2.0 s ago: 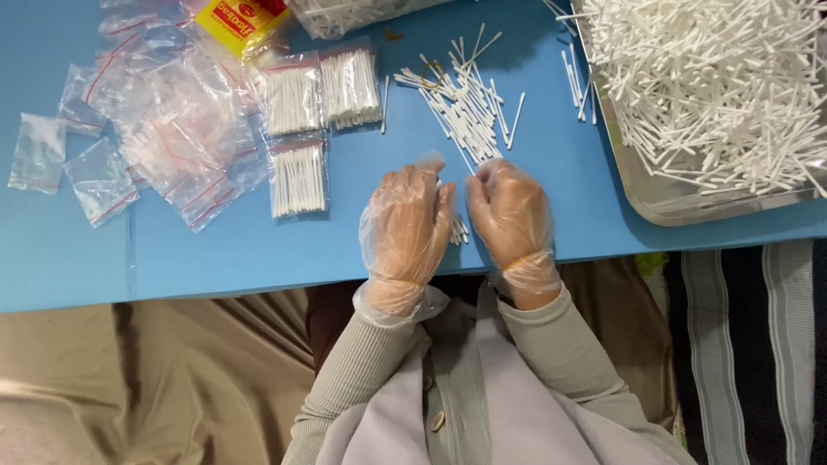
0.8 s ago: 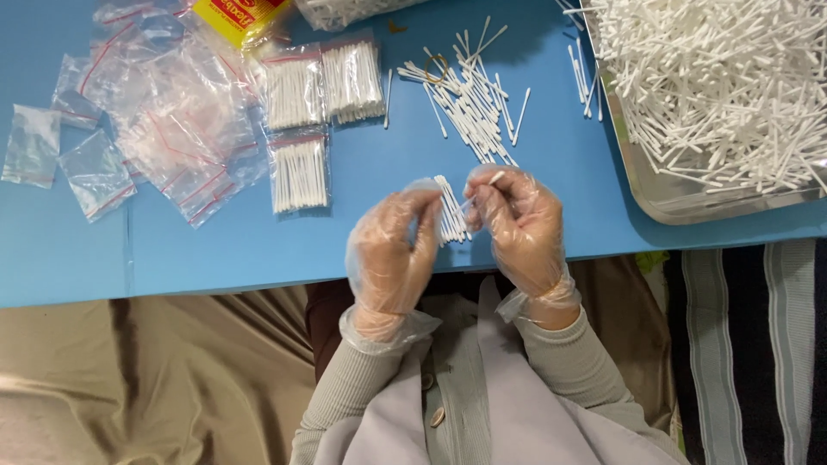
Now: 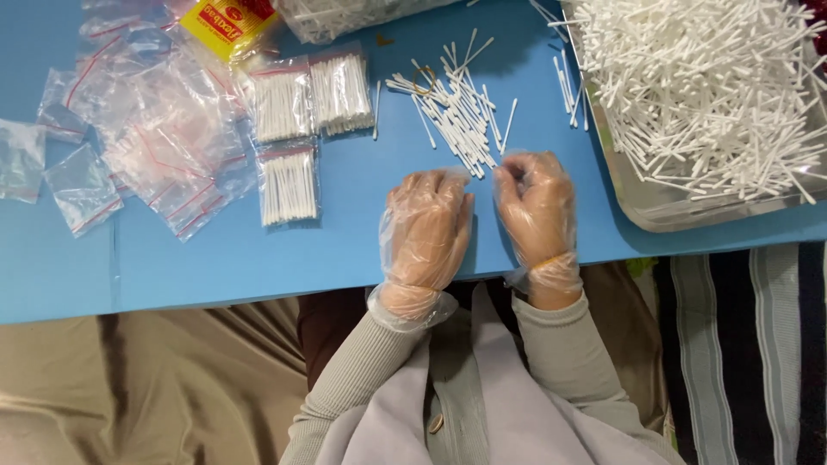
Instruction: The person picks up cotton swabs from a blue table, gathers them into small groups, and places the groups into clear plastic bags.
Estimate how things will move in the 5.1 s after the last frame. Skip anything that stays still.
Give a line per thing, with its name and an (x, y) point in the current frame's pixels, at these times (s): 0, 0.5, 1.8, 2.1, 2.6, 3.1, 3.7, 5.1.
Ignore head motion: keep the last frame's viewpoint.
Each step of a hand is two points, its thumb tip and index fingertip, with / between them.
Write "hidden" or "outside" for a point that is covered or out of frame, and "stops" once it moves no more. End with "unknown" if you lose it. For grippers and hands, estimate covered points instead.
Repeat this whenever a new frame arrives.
white cotton swab: (491, 158) (487, 153) (473, 206) (442, 211) hidden hidden hidden hidden
white cotton swab: hidden hidden hidden hidden hidden (490, 154) (509, 161) (454, 218)
left hand: (470, 198)/(466, 185) (475, 194)/(469, 168) (412, 227)/(409, 227) (432, 245)/(391, 209) (441, 244)/(406, 204) (496, 199)/(481, 171) (484, 183)/(476, 158) (409, 224)/(409, 226)
right hand: (500, 171)/(502, 169) (499, 158)/(498, 163) (474, 192)/(469, 193) (439, 192)/(439, 184) (475, 191)/(468, 185) (494, 173)/(503, 164) (514, 166)/(516, 172) (469, 199)/(462, 205)

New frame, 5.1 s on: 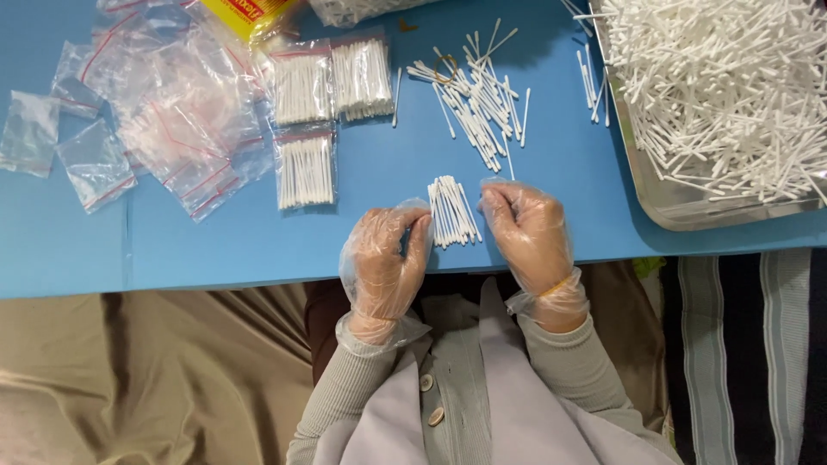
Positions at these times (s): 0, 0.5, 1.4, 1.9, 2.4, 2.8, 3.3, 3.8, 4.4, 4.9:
small clear zip bag: hidden hidden (190, 194) (172, 202) (247, 244) (313, 233) (354, 232) (406, 218) (367, 279) (334, 280)
left hand: (428, 213)/(428, 216) (367, 234)/(373, 232) (188, 214)/(175, 230) (166, 225)/(171, 230) (242, 263)/(257, 273) (301, 246)/(315, 292) (361, 242)/(386, 271) (416, 252)/(416, 240) (359, 259)/(385, 260) (323, 261)/(344, 252)
right hand: (486, 193)/(478, 200) (451, 198)/(447, 205) (233, 219)/(219, 192) (210, 232)/(197, 209) (284, 237)/(284, 235) (359, 260)/(360, 241) (386, 256)/(379, 264) (455, 242)/(444, 251) (414, 280)/(402, 269) (379, 307)/(377, 284)

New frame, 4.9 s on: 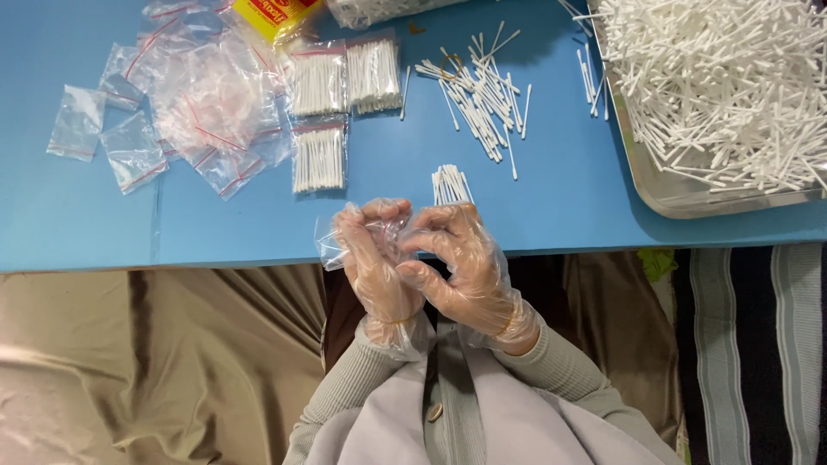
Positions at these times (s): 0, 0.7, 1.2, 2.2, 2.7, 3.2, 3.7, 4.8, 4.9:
small clear zip bag: (359, 240) (356, 238) (390, 236) (409, 198) (437, 241) (417, 238) (410, 226) (441, 234) (440, 234)
white cotton swab: hidden hidden hidden hidden hidden hidden hidden (493, 212) (478, 220)
left hand: (349, 225)/(369, 218) (336, 224)/(360, 212) (369, 228)/(393, 203) (390, 234)/(372, 178) (469, 243)/(450, 207) (453, 228)/(427, 220) (446, 215)/(417, 205) (467, 224)/(441, 204) (468, 225)/(444, 204)
right hand: (401, 264)/(400, 245) (411, 256)/(390, 233) (425, 242)/(422, 239) (473, 231)/(448, 179) (416, 287)/(425, 246) (464, 236)/(457, 234) (482, 195)/(481, 202) (521, 194)/(531, 193) (511, 207)/(522, 207)

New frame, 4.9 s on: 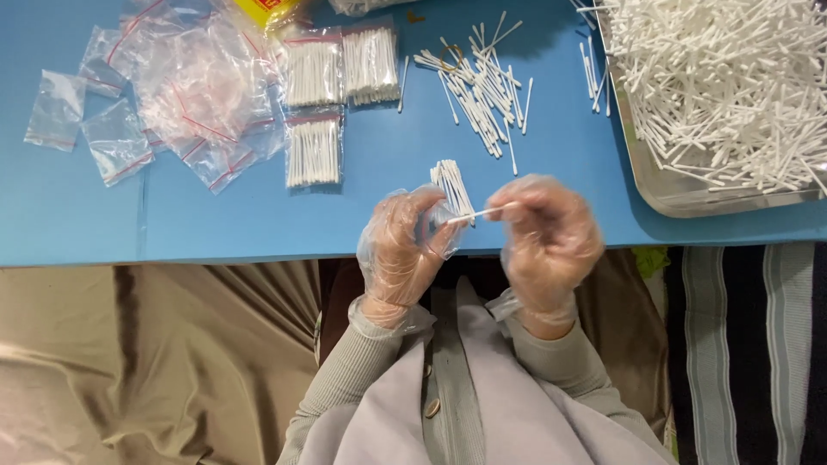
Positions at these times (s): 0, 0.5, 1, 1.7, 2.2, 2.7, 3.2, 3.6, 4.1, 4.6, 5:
small clear zip bag: (435, 229) (428, 226) (394, 215) (398, 214) (400, 213) (402, 213) (407, 214) (440, 232) (400, 221) (401, 221) (418, 224)
white cotton swab: hidden hidden hidden hidden (461, 186) (481, 182) (497, 197) (450, 220) hidden hidden hidden
white cotton swab: hidden hidden hidden hidden hidden hidden (464, 170) (464, 170) (464, 170) (468, 157) (490, 196)
left hand: (463, 219)/(440, 198) (453, 214)/(433, 198) (427, 202)/(400, 189) (433, 204)/(406, 192) (432, 203)/(406, 193) (435, 203)/(408, 191) (440, 207)/(411, 191) (469, 216)/(449, 197) (414, 194)/(400, 189) (411, 197)/(399, 188) (434, 200)/(420, 191)
right hand: (509, 201)/(520, 201) (441, 221)/(452, 198) (444, 177)/(460, 188) (463, 177)/(461, 172) (457, 179)/(460, 184) (477, 176)/(473, 165) (500, 163)/(497, 155) (458, 207)/(465, 217) (475, 161)/(473, 160) (480, 153)/(472, 162) (503, 182)/(505, 168)

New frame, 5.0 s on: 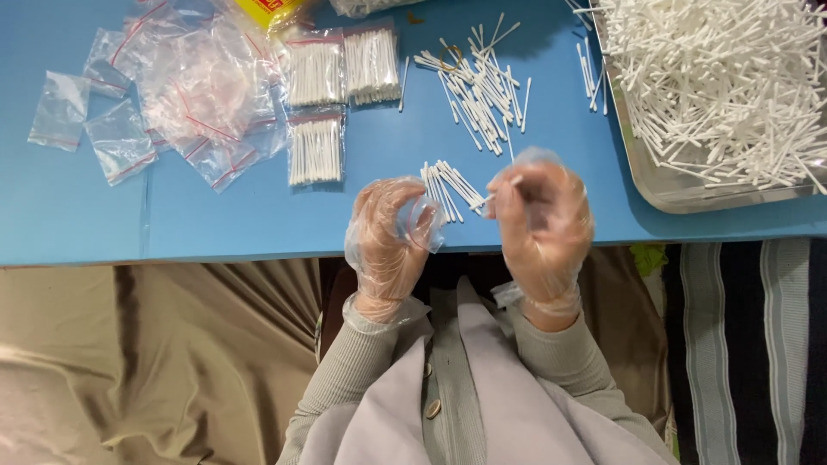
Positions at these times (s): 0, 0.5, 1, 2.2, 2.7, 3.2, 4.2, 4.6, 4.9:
small clear zip bag: (421, 223) (416, 223) (395, 218) (433, 228) (396, 220) (402, 221) (419, 232) (392, 222) (393, 226)
white cotton swab: hidden hidden (462, 179) (441, 219) hidden hidden hidden hidden hidden
white cotton swab: hidden hidden hidden (505, 172) (492, 160) (510, 141) (431, 226) hidden hidden
left hand: (437, 199)/(424, 191) (435, 200)/(420, 190) (415, 197)/(396, 187) (456, 208)/(440, 194) (417, 197)/(397, 187) (425, 198)/(403, 188) (453, 210)/(426, 215) (423, 191)/(395, 202) (422, 193)/(396, 207)
right hand: (506, 182)/(508, 168) (466, 199)/(456, 192) (460, 181)/(466, 182) (448, 212)/(447, 217) (493, 164)/(494, 163) (516, 144)/(509, 145) (436, 223)/(439, 230) (473, 173)/(467, 172) (461, 169)/(464, 177)

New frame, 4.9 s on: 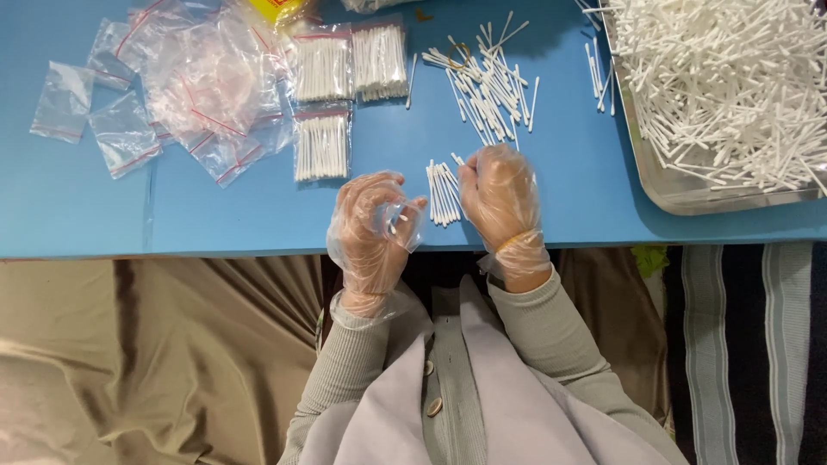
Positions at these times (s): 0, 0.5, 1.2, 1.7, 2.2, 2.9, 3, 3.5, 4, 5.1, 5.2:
small clear zip bag: (398, 223) (401, 224) (423, 231) (403, 224) (412, 224) (412, 228) (402, 225) (394, 224) (407, 225) (389, 219) (389, 220)
white cotton swab: (465, 168) (502, 148) (434, 222) hidden hidden hidden hidden hidden hidden hidden hidden
white cotton swab: hidden (469, 173) (469, 173) (461, 168) (499, 151) hidden hidden hidden hidden hidden hidden
white cotton swab: hidden hidden hidden hidden hidden hidden hidden (449, 177) (471, 163) hidden hidden
left hand: (428, 191)/(402, 205) (429, 191)/(404, 203) (450, 205)/(430, 210) (431, 196)/(404, 205) (438, 198)/(412, 204) (440, 200)/(416, 204) (431, 194)/(406, 201) (420, 195)/(396, 200) (431, 197)/(407, 205) (416, 193)/(391, 198) (414, 195)/(392, 198)
right hand: (465, 167)/(469, 175) (502, 157)/(502, 128) (441, 219)/(442, 215) (459, 167)/(462, 170) (494, 154)/(492, 132) (460, 202)/(450, 203) (467, 178)/(460, 180) (449, 173)/(454, 178) (475, 169)/(465, 149) (453, 173)/(452, 169) (444, 174)/(452, 164)

